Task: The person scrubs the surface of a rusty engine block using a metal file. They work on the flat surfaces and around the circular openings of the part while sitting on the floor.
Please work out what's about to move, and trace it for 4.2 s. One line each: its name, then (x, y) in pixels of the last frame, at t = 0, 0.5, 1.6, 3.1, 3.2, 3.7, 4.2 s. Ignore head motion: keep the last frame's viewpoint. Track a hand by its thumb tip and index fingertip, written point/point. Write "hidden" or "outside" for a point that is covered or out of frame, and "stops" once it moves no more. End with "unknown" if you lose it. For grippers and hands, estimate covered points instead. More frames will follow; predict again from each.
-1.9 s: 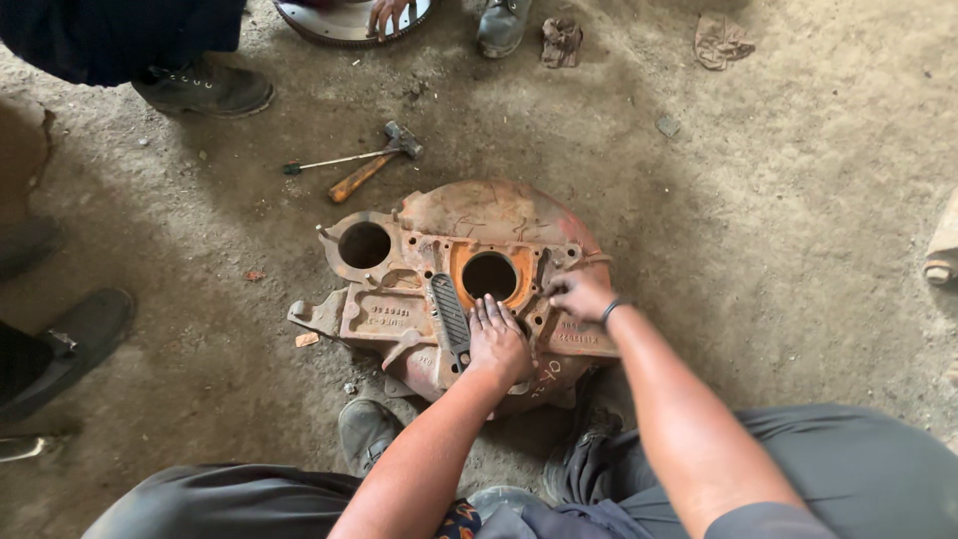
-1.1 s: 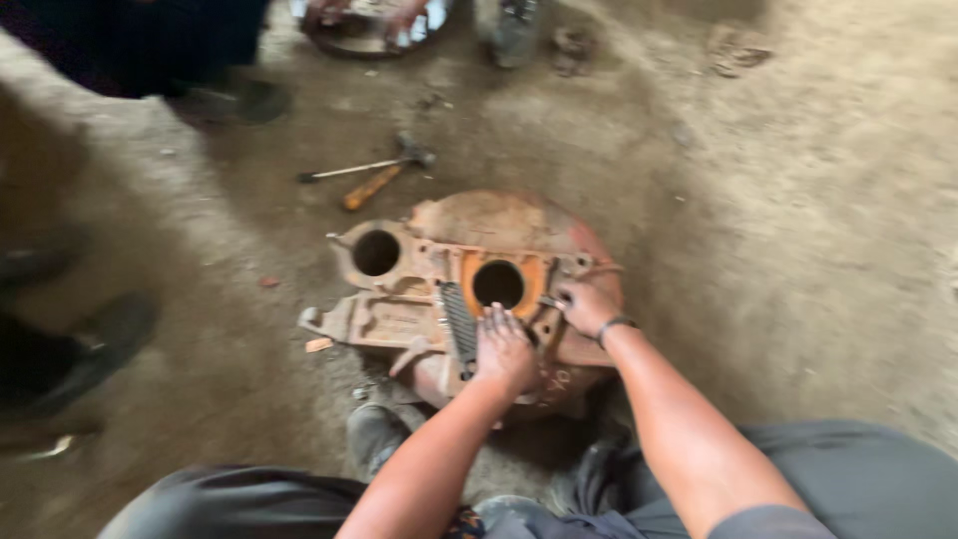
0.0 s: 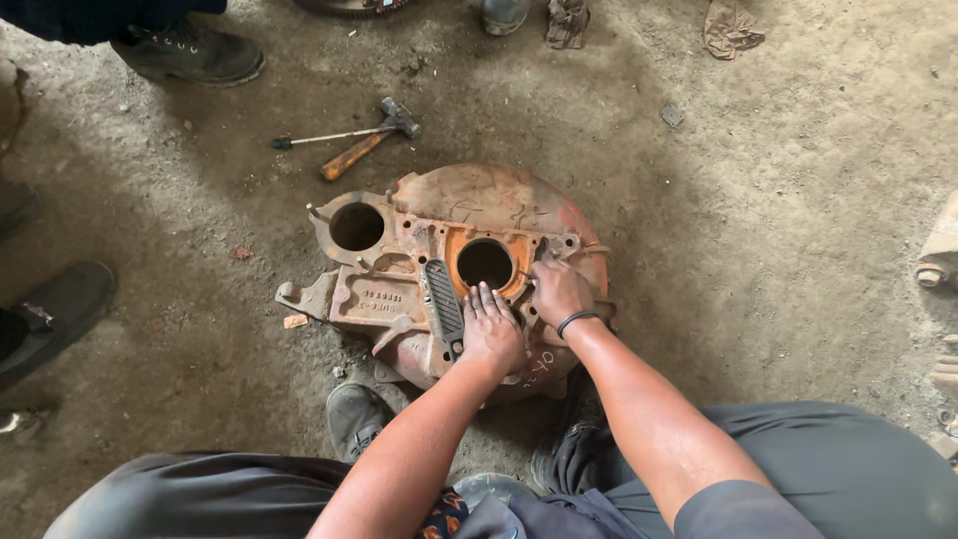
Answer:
left hand: (528, 346)/(491, 289) (527, 340)/(490, 290) (512, 347)/(501, 313) (512, 348)/(494, 309) (515, 347)/(497, 311) (512, 337)/(495, 311) (529, 342)/(503, 301)
right hand: (538, 282)/(537, 277) (541, 271)/(535, 260) (530, 279)/(526, 277) (532, 274)/(531, 270) (536, 275)/(535, 267) (525, 266)/(525, 251) (547, 274)/(543, 264)

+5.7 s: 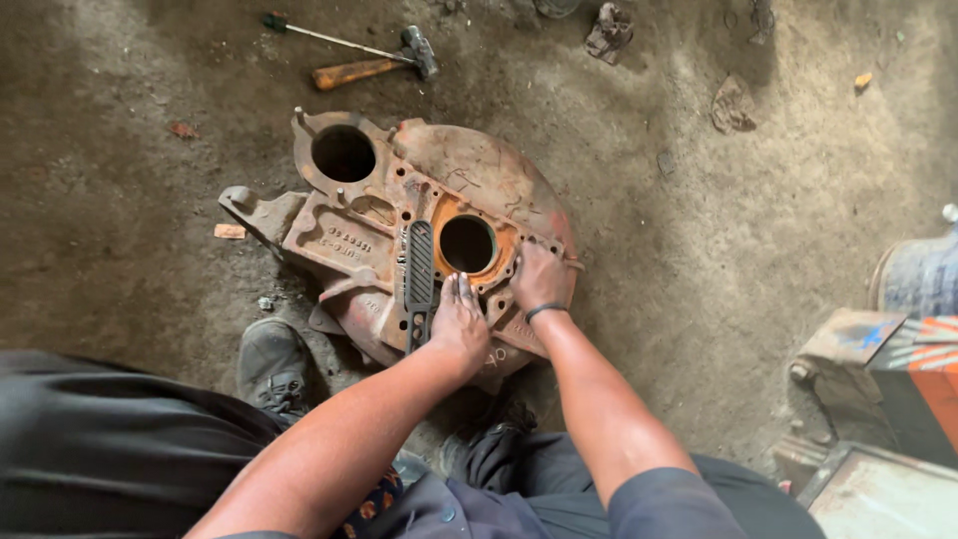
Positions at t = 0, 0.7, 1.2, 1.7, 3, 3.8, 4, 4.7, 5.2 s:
black and grey wire brush: (419, 284) (419, 284) (419, 284) (419, 284) (426, 326) (354, 260) (348, 255) (334, 249) (324, 230)
small metal file piece: hidden hidden hidden hidden (526, 255) hidden hidden (412, 192) hidden
left hand: (477, 333)/(473, 291) (484, 334)/(474, 286) (481, 338)/(472, 291) (489, 341)/(472, 287) (434, 273)/(401, 211) (376, 245)/(314, 199) (375, 247)/(318, 203) (376, 252)/(316, 198) (374, 245)/(315, 195)
right hand: (523, 257)/(522, 256) (504, 289)/(504, 283) (519, 276)/(520, 273) (516, 288)/(515, 282) (521, 281)/(520, 278) (474, 290)/(473, 279) (487, 296)/(489, 282) (430, 202)/(424, 198) (400, 191)/(390, 194)

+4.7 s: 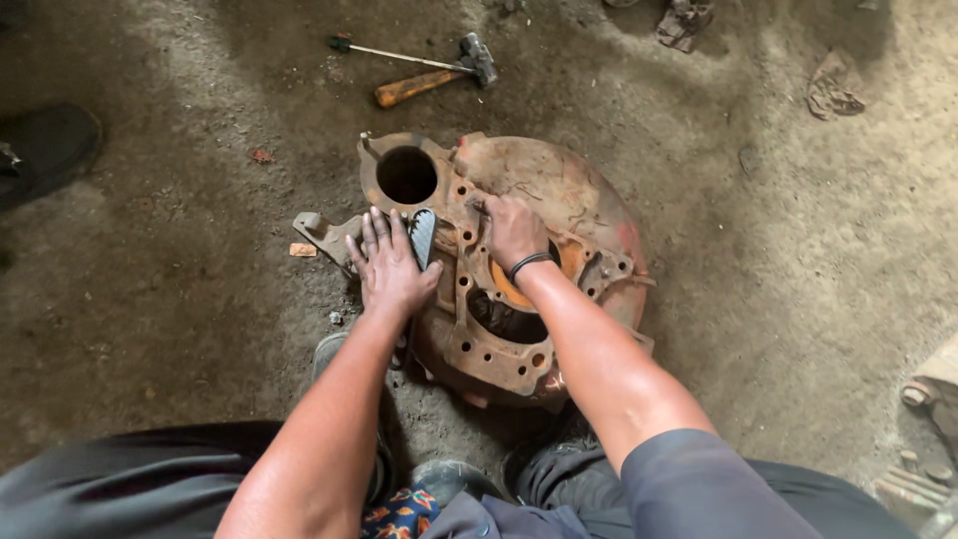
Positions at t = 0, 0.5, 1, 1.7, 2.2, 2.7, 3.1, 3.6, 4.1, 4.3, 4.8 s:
black and grey wire brush: (415, 277) (414, 274) (418, 271) (423, 270) (421, 275) (374, 272) (365, 275) stops
left hand: (441, 265)/(386, 209) (439, 258)/(385, 207) (439, 264)/(387, 212) (442, 273)/(390, 213) (432, 286)/(391, 216) (401, 271)/(379, 216) (378, 291)/(409, 244) stops
right hand: (497, 216)/(491, 211) (468, 205)/(457, 207) (461, 201)/(456, 201) (476, 184)/(473, 179) (463, 205)/(458, 197) (461, 213)/(458, 210) (462, 188)/(473, 190) (461, 190)/(456, 191) (450, 197)/(442, 194) (452, 191)/(448, 198) (453, 191)/(452, 199)

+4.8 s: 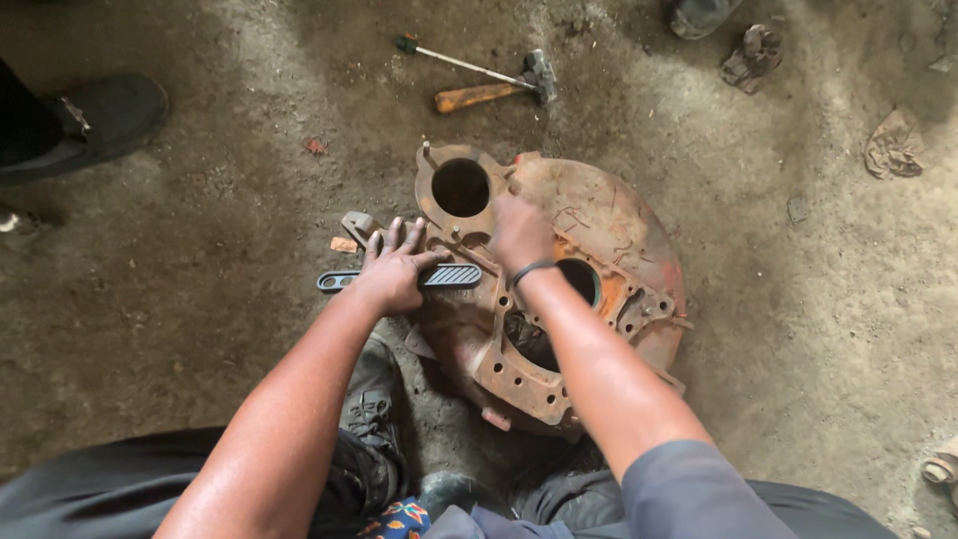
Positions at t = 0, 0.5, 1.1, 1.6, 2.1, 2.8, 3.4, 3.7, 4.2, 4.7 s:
left hand: (411, 297)/(447, 256) (410, 297)/(445, 256) (410, 300)/(446, 255) (409, 299)/(430, 249) (405, 304)/(434, 248) (402, 306)/(431, 245) (411, 311)/(436, 248) (407, 309)/(437, 246) (409, 296)/(432, 240) (432, 292)/(429, 242)
right hand: (500, 209)/(496, 217) (504, 210)/(508, 207) (480, 229)/(474, 220) (494, 218)/(492, 214) (486, 223)/(479, 217) (501, 206)/(500, 204) (528, 244)/(514, 235) (510, 315)/(496, 312) (497, 330)/(487, 326) (535, 404)/(540, 393)

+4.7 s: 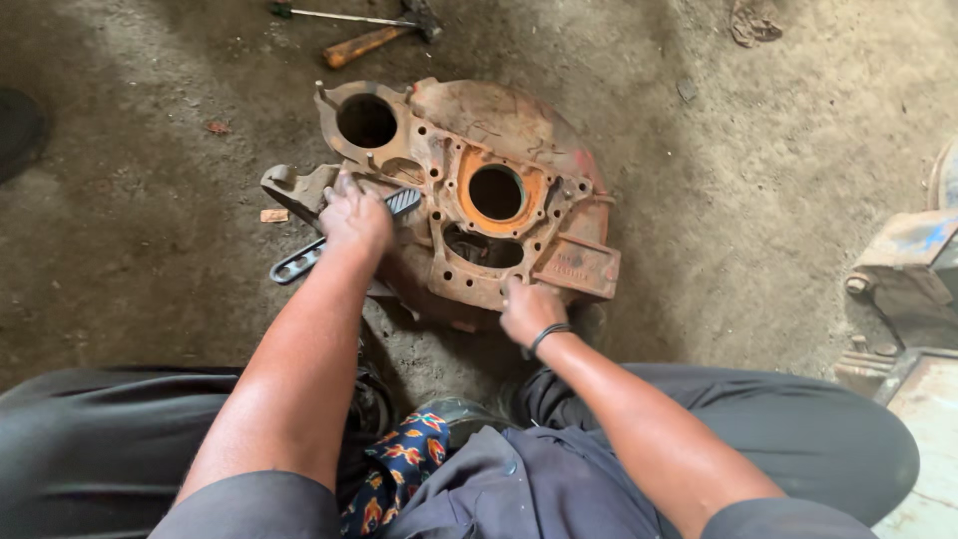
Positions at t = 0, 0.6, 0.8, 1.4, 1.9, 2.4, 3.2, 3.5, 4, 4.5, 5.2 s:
black and grey wire brush: (346, 237) (363, 228) (364, 229) (359, 232) (367, 227) (374, 209) (398, 214) stops
left hand: (382, 231)/(365, 188) (397, 235)/(365, 191) (392, 240)/(369, 194) (377, 237)/(370, 204) (387, 226)/(372, 205) (387, 217)/(368, 197) (504, 284)/(493, 270) (496, 330)/(498, 259) (504, 323)/(502, 252) stops
right hand: (508, 303)/(510, 293) (460, 298)/(457, 293) (472, 300)/(470, 294) (476, 298)/(479, 293) (460, 292)/(466, 294) (478, 312)/(478, 298) (560, 269)/(561, 271) (565, 254)/(568, 251) (559, 257)/(564, 255) (557, 265)/(561, 263) (556, 257)/(556, 248)

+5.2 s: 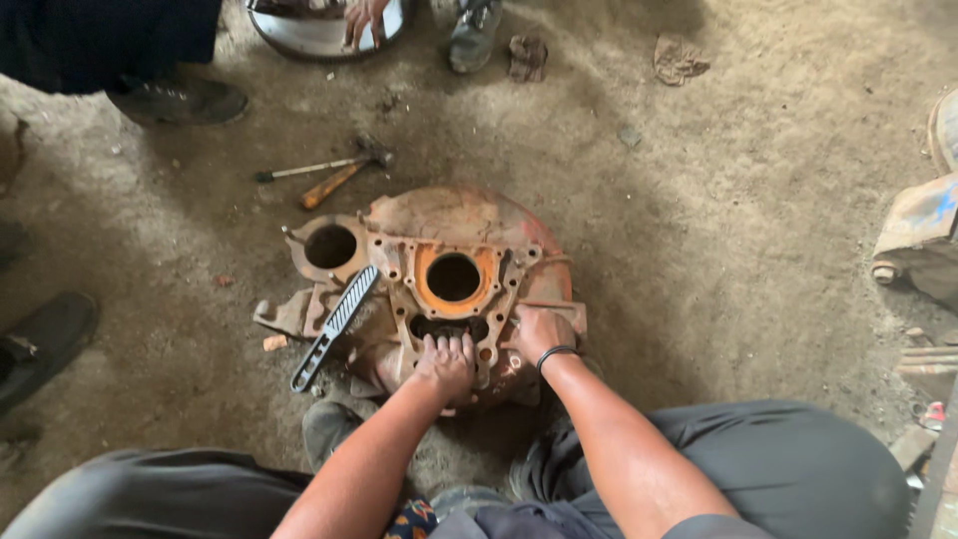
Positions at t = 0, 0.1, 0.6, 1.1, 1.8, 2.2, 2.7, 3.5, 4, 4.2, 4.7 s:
small metal file piece: (515, 320) (521, 306) (521, 321) (530, 317) (518, 317) (518, 319) (515, 317) (511, 340) (518, 322) (521, 314) (520, 326)
right hand: (517, 323)/(518, 315) (523, 315)/(523, 308) (527, 322)/(527, 316) (533, 325)/(537, 321) (520, 315)/(534, 319) (524, 323)/(528, 320) (517, 318)/(523, 322) (516, 339)/(522, 337) (518, 323)/(518, 314) (527, 318)/(530, 315) (520, 321)/(522, 320)

